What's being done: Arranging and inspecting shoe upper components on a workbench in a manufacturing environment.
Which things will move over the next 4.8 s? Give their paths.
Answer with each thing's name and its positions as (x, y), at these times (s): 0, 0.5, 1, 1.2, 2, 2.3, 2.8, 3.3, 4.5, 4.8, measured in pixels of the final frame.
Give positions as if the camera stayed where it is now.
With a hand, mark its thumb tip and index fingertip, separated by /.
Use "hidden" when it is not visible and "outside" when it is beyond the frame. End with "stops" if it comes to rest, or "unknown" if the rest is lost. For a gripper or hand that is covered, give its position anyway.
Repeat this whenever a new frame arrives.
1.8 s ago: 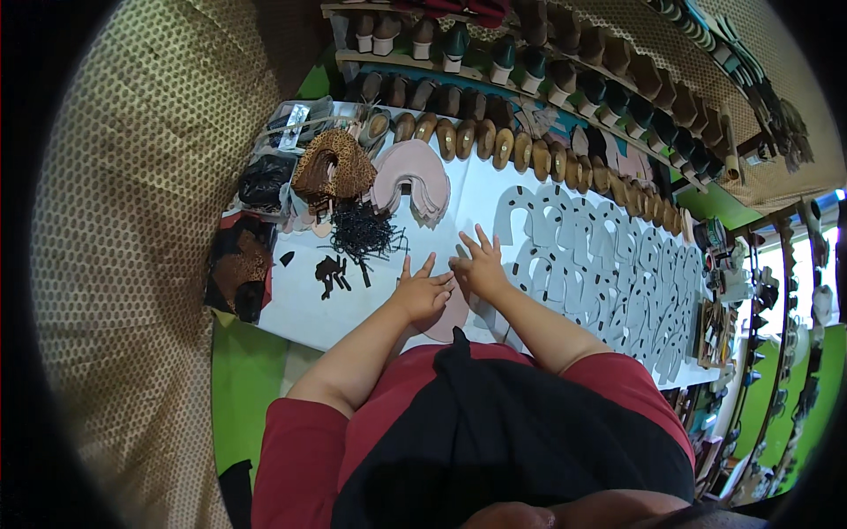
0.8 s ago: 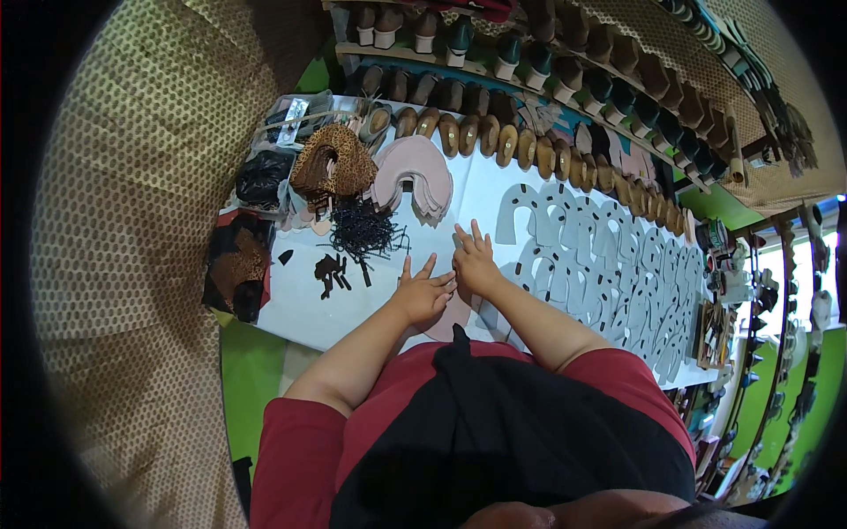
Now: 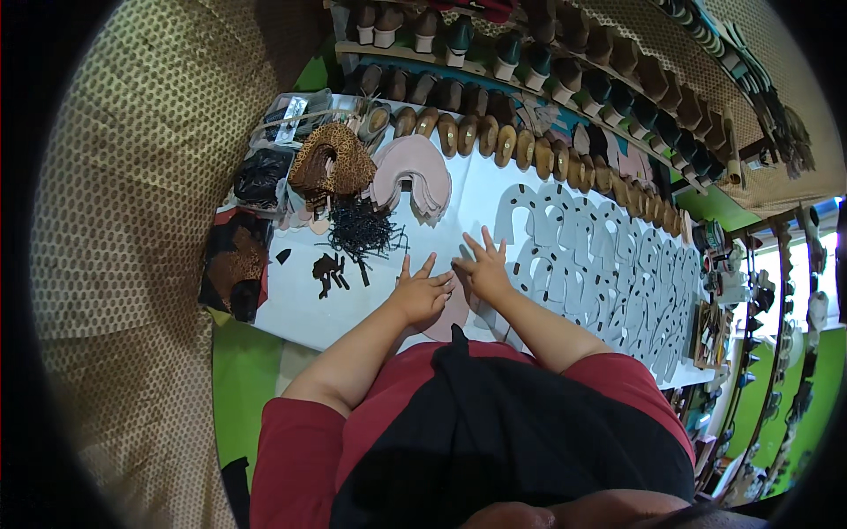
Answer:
left hand: (443, 300)/(453, 289) (437, 307)/(447, 277) (351, 314)/(334, 280) (343, 312)/(324, 281) (341, 309)/(325, 282) (340, 308)/(325, 282) (346, 309)/(330, 282) (333, 308)/(318, 272) stops
right hand: (464, 272)/(458, 260) (470, 286)/(455, 263) (470, 297)/(455, 277) (469, 303)/(452, 284) (463, 306)/(453, 295) (465, 303)/(458, 292) (467, 305)/(456, 292) (455, 252)/(467, 231) (482, 249)/(500, 237) (464, 251)/(485, 233)

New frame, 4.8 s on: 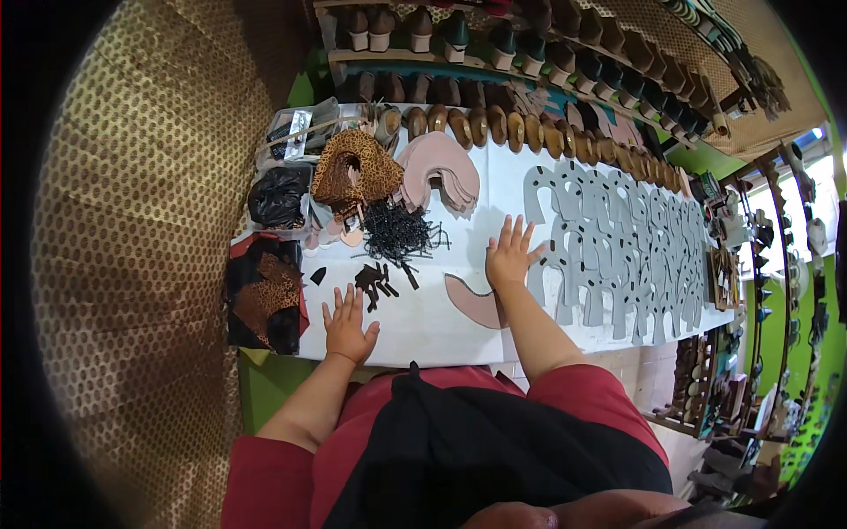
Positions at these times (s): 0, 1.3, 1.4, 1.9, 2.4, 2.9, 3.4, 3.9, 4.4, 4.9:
right hand: (495, 240)/(512, 219) (514, 230)/(527, 217) (505, 232)/(517, 215) unknown

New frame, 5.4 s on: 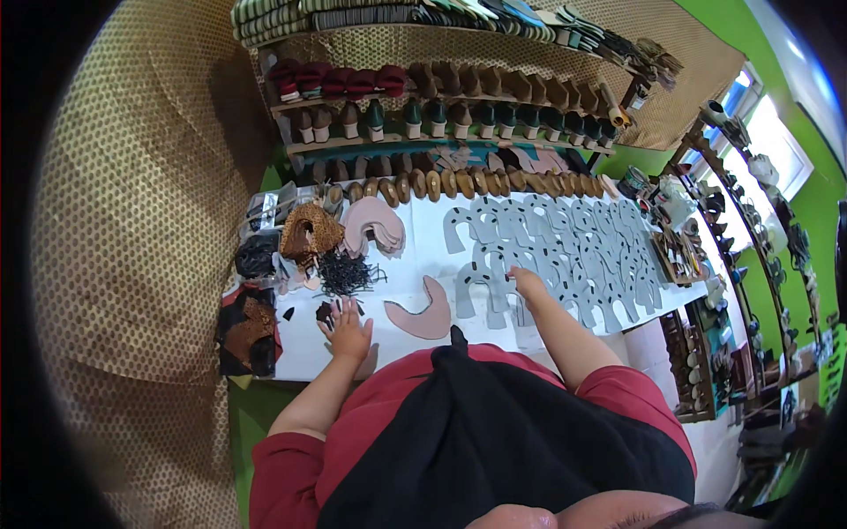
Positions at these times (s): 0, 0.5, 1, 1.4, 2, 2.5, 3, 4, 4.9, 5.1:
left hand: (373, 323)/(353, 299) (426, 326)/(410, 301) (438, 335)/(430, 310) (440, 335)/(430, 309) (439, 336)/(430, 309) (437, 334)/(430, 312) stops
right hand: (511, 268)/(507, 276) (465, 263)/(462, 266) (429, 288)/(422, 286) (428, 288)/(427, 283) (436, 302)/(432, 299) (434, 305)/(432, 300) (431, 304)/(429, 298) (433, 306)/(426, 284) (429, 286)/(422, 278) (423, 289)/(411, 281)

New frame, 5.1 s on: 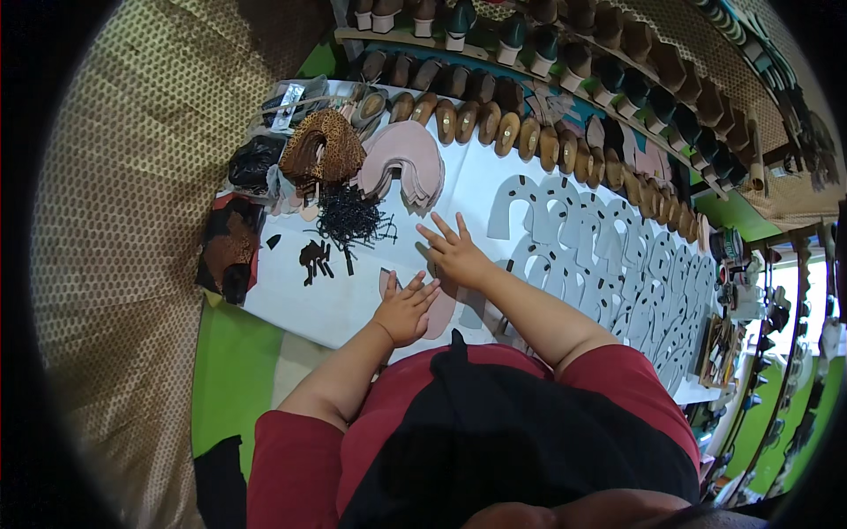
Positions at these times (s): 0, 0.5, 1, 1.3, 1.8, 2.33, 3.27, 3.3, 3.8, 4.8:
right hand: (437, 262)/(425, 247) (441, 257)/(432, 246) (440, 281)/(438, 277) (435, 276)/(423, 258) (442, 273)/(446, 246) (444, 275)/(441, 260) (441, 272)/(441, 267) (441, 273)/(440, 267) (437, 270)/(427, 254) (450, 272)/(445, 263)

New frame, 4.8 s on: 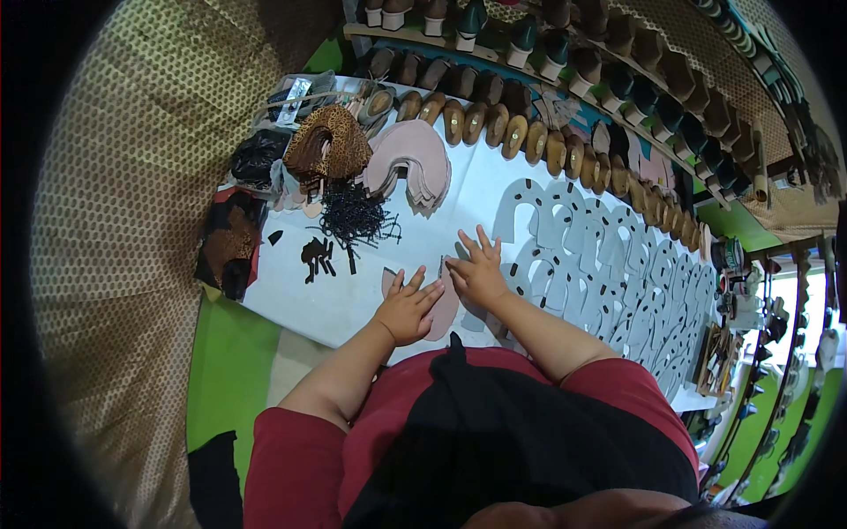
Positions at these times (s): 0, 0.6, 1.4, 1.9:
right hand: (453, 274)/(448, 265) (454, 285)/(442, 276) (444, 264)/(444, 260) (445, 259)/(441, 246)

